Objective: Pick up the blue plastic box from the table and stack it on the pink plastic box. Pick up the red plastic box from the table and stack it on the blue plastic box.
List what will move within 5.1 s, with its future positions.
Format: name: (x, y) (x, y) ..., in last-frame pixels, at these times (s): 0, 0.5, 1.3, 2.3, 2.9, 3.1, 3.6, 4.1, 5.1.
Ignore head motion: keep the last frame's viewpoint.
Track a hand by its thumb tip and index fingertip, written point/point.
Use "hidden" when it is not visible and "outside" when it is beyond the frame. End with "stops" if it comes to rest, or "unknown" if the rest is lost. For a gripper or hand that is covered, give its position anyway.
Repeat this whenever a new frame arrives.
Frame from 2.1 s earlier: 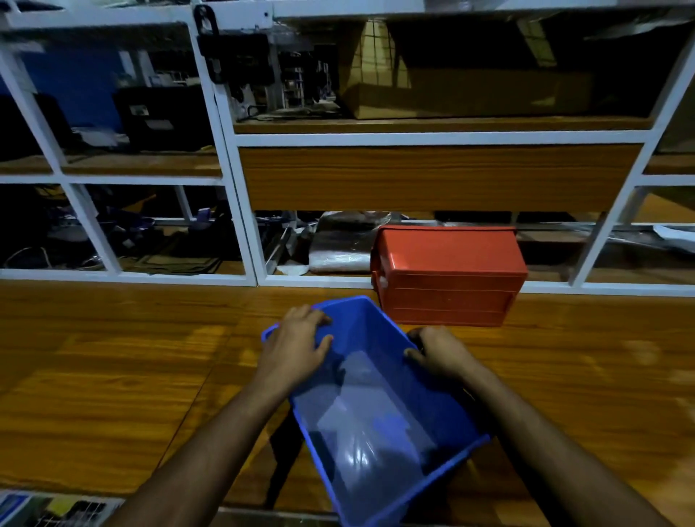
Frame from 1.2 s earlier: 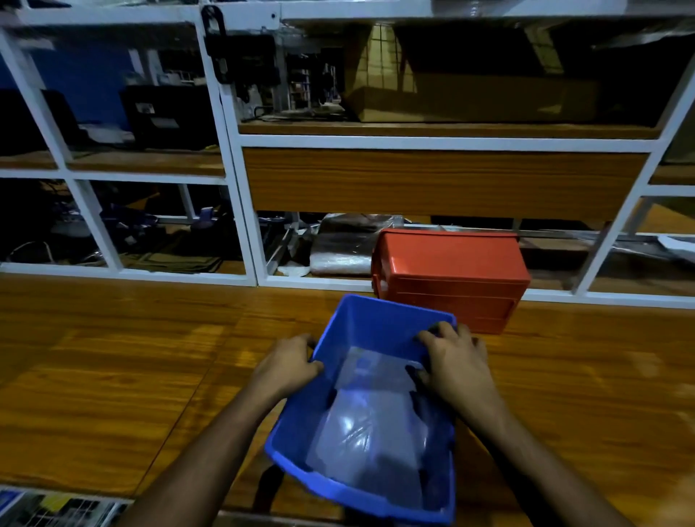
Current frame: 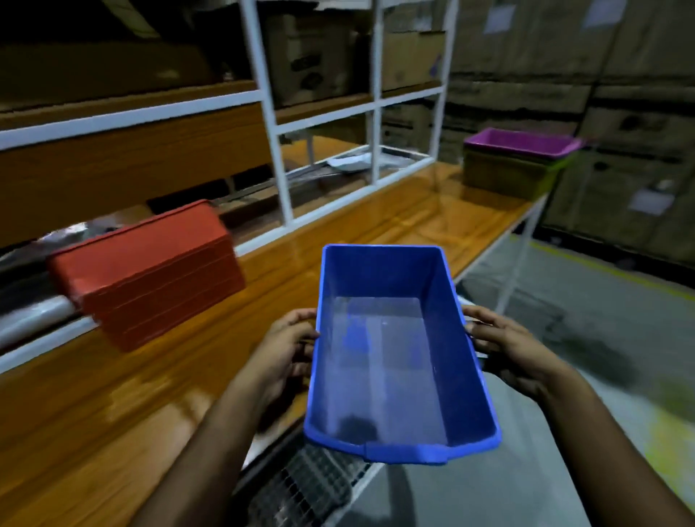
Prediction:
blue plastic box: (391, 354) (604, 292) (642, 167) (566, 108) (544, 116) (540, 122) (538, 136) (548, 129) hidden
left hand: (315, 334)/(328, 316) (532, 269)/(540, 257) (592, 152)/(598, 147) (539, 96)/(540, 93) (519, 105)/(513, 108) (516, 118)/(512, 117) (523, 143)/(512, 140) (541, 156)/(539, 148) (433, 282)/(404, 278)
right hand: (462, 328)/(448, 311) (685, 288)/(671, 267) outside/(692, 144) (583, 86)/(572, 88) (547, 95)/(543, 96) (543, 105)/(536, 104) (541, 128)/(532, 125) (555, 132)/(544, 127) (436, 242)/(410, 236)

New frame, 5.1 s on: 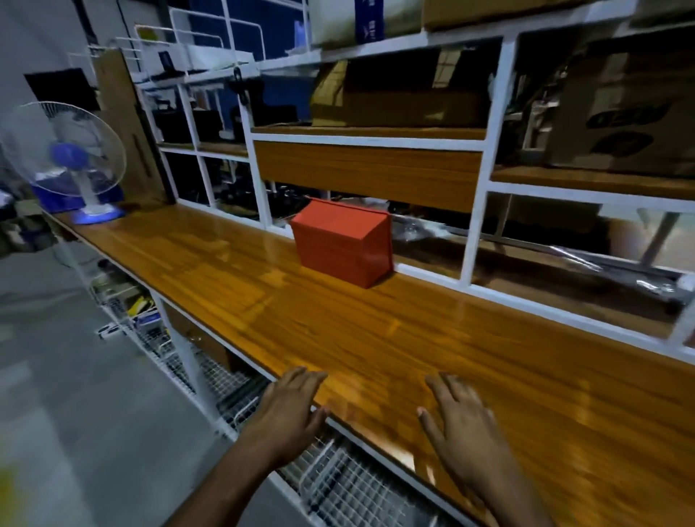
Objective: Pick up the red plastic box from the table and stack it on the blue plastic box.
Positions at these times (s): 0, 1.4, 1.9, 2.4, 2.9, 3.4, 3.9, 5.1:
red plastic box: (342, 242) (332, 234) (329, 236) (320, 255) (319, 263) (317, 262) (317, 278) (355, 356)
left hand: (330, 401)/(327, 365) (321, 224)/(326, 204) (317, 234)/(322, 197) (307, 234)/(308, 230) (295, 268)/(298, 261) (290, 266)/(300, 262) (310, 273)/(325, 273) (315, 295)/(335, 295)
right hand: (418, 403)/(426, 373) (309, 277)/(332, 271) (303, 262)/(319, 251) (310, 258)/(323, 247) (315, 278)/(321, 274) (325, 278)/(331, 272) (327, 276)/(331, 280) (352, 366)/(366, 352)

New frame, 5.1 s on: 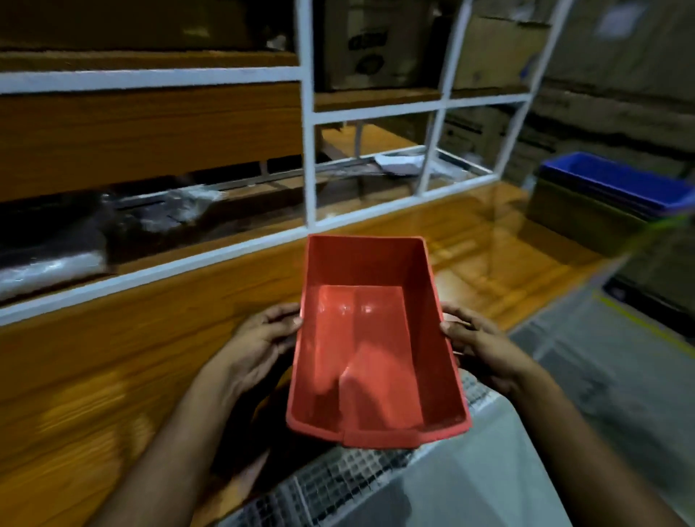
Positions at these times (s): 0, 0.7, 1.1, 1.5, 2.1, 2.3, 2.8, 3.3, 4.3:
red plastic box: (371, 339) outside outside outside outside (682, 143) (663, 167) (661, 162) (673, 168)
left hand: (303, 325)/(310, 308) outside outside outside outside/(678, 108) (677, 127)/(655, 120) (641, 147)/(635, 142) (652, 163)/(647, 141) (668, 186)/(646, 175)
right hand: (438, 329)/(429, 311) outside outside outside outside outside/(694, 115) (685, 129)/(674, 131) (678, 149)/(662, 137) outside/(669, 161)

